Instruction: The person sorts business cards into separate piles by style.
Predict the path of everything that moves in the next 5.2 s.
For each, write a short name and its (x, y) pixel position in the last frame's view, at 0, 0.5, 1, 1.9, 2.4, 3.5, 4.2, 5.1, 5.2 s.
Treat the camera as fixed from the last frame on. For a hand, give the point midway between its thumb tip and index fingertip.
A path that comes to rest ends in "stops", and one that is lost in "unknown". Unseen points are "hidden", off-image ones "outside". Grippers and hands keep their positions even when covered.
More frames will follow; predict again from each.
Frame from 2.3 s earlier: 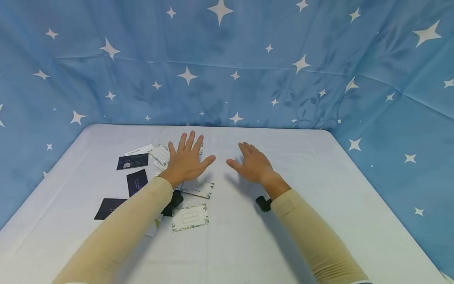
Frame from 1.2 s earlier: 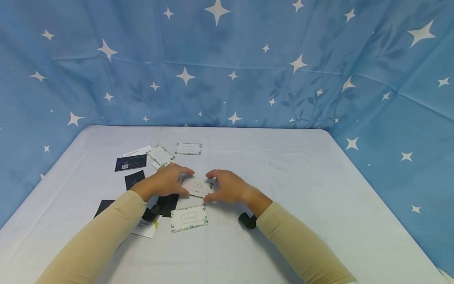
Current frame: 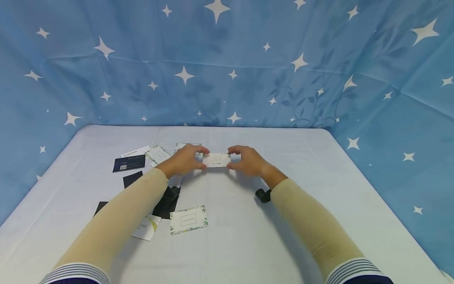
white card with leafy border: (216, 160) (218, 152) (217, 150) (216, 149) (215, 150) (212, 149) hidden hidden hidden
white card with leafy border: (185, 146) (185, 146) (185, 146) (185, 146) (185, 146) (185, 146) (187, 147) (189, 144) (194, 145)
left hand: (212, 160) (214, 152) (212, 150) (210, 149) (210, 149) (194, 149) unknown
right hand: (231, 158) (231, 150) (229, 148) (228, 148) (228, 148) (215, 150) (199, 147) (201, 143) (206, 143)

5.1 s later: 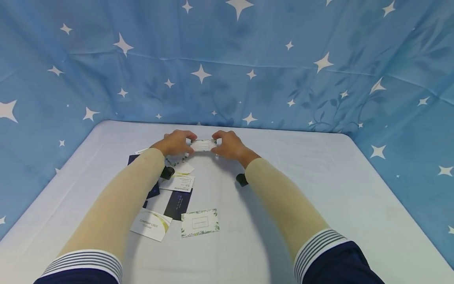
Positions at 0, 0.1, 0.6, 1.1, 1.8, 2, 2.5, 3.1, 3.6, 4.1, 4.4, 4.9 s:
white card with leafy border: (204, 145) (209, 146) (229, 151) (229, 152) (218, 152) stops
white card with leafy border: (200, 222) (200, 222) (200, 222) (200, 222) (200, 222) (200, 222) (200, 222) (200, 222) (200, 222) (201, 219) (203, 216) (217, 167)
left hand: (199, 145) (204, 145) (224, 150) (224, 150) (213, 151) (213, 151) (204, 160) (202, 212) (195, 226) (196, 222) (198, 218) (212, 166)
right hand: (215, 143) (220, 144) (240, 150) (240, 151) (231, 151) (230, 151) (225, 161) (216, 209) (216, 218) (217, 216) (219, 213) (230, 167)

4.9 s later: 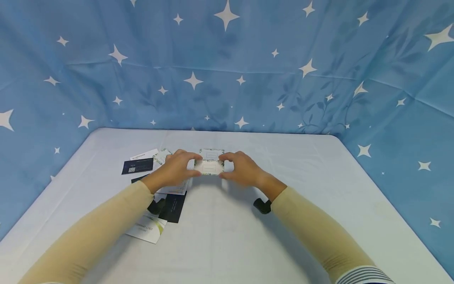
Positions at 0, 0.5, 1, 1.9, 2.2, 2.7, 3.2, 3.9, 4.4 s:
white card with leafy border: (209, 167) (212, 154) stops
white card with leafy border: (163, 156) (163, 156) (163, 156) (163, 156) (163, 156) (163, 156) (171, 158) (176, 155) (176, 153)
left hand: (205, 168) (209, 153) (209, 153) (205, 148) (181, 146) (166, 156) (173, 156) stops
right hand: (222, 168) (223, 153) (224, 153) (223, 150) (211, 151) (188, 159) (189, 161) (190, 157) (189, 156)

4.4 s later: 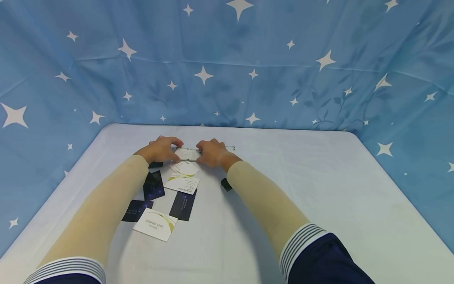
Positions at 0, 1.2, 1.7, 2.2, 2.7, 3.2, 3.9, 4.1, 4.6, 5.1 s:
white card with leafy border: (187, 154) (225, 151) stops
left hand: (184, 152) (220, 150) (220, 152) (218, 150) (217, 151) (217, 152) (218, 152) (218, 151) (217, 152) (213, 149)
right hand: (199, 153) (236, 150) stops

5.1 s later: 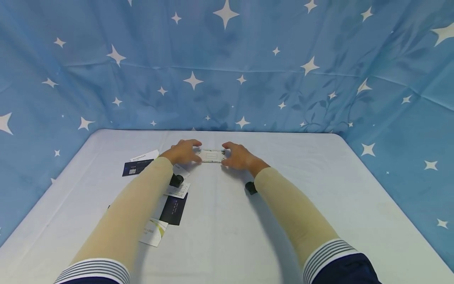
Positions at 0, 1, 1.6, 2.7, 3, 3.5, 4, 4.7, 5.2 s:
white card with gold swoosh: (178, 190) (178, 190) (172, 189) (182, 178) (196, 171) (221, 161) (237, 156) stops
left hand: (204, 152) (171, 176) (168, 186) (179, 178) (191, 171) (218, 161) (234, 156) stops
right hand: (225, 154) (190, 174) (184, 187) (197, 175) (210, 168) (233, 159) (248, 154) stops

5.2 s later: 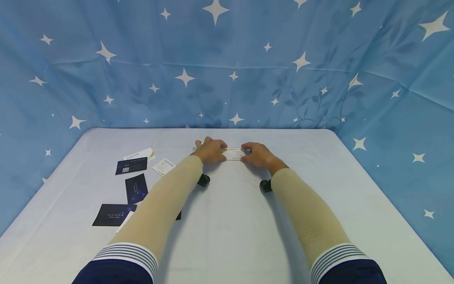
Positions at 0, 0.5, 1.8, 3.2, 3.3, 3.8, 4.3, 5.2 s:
white card with gold swoosh: (164, 167) (164, 167) (164, 167) (177, 174) (181, 173) (214, 161) (232, 156) (233, 156)
left hand: (230, 153) (226, 148) (168, 165) (175, 171) (178, 169) (211, 158) (229, 155) (229, 155)
right hand: (244, 152) (246, 151) (178, 180) (193, 172) (197, 170) (229, 157) (245, 154) (246, 155)

